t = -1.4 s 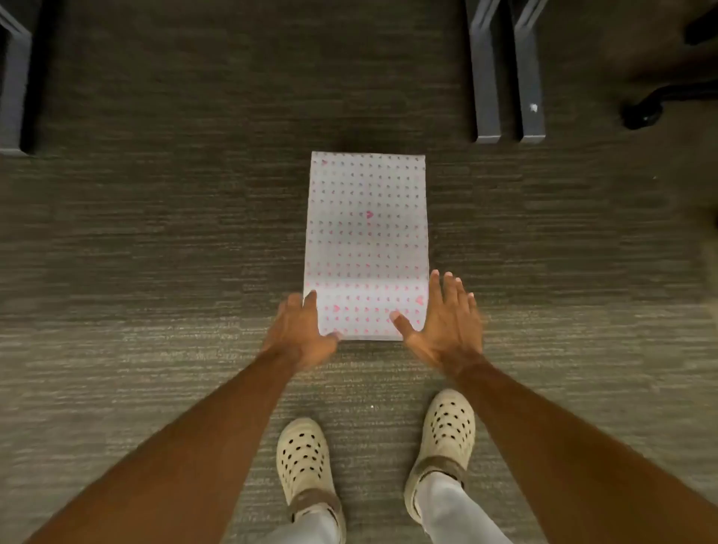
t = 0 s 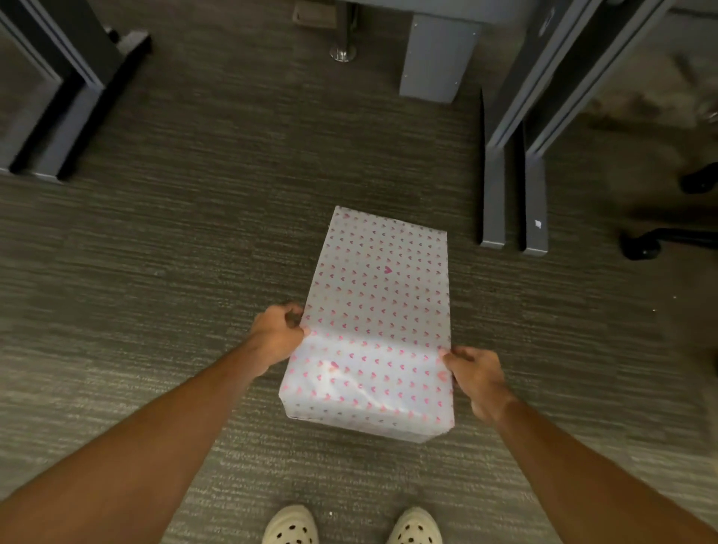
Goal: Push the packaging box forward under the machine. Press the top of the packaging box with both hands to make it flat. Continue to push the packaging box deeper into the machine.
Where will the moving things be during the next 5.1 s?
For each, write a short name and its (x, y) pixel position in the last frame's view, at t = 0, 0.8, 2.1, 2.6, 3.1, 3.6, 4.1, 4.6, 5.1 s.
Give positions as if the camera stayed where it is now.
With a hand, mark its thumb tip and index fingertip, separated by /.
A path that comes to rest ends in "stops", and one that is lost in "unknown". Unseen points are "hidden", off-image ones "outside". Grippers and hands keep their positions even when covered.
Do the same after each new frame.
white box with pink heart pattern: (377, 323) (405, 223) (420, 187) stops
left hand: (308, 327)/(309, 316) (351, 219)/(350, 211) (374, 188)/(370, 181) (406, 187)/(386, 142) (423, 172)/(403, 116) (423, 167)/(401, 111) (421, 171)/(400, 115) (400, 189)/(384, 143) (369, 188)/(367, 180)
right hand: (440, 352)/(439, 355) (454, 234)/(456, 239) (460, 198)/(461, 201) (441, 189)/(472, 161) (431, 167)/(470, 124) (434, 168)/(475, 125) (435, 171)/(475, 128) (437, 189)/(470, 154) (457, 200)/(461, 200)

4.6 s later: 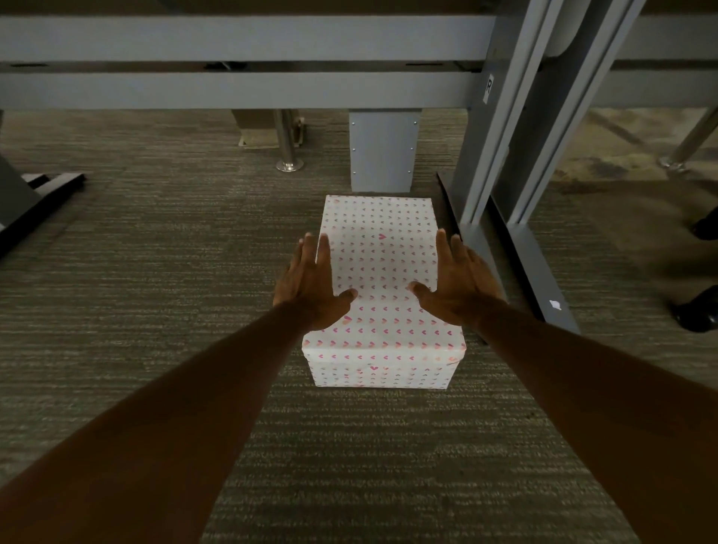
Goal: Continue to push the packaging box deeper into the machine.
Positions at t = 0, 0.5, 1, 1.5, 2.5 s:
white box with pink heart pattern: (381, 290) (382, 288) (394, 283) (422, 263) (431, 260)
left hand: (355, 290)/(322, 234) (315, 295)/(313, 286) (321, 286)/(331, 286) (355, 269)/(365, 267) (367, 262)/(369, 260)
right hand: (408, 283)/(441, 230) (440, 293)/(446, 293) (452, 283)/(455, 286) (477, 259)/(479, 260) (480, 253)/(486, 253)

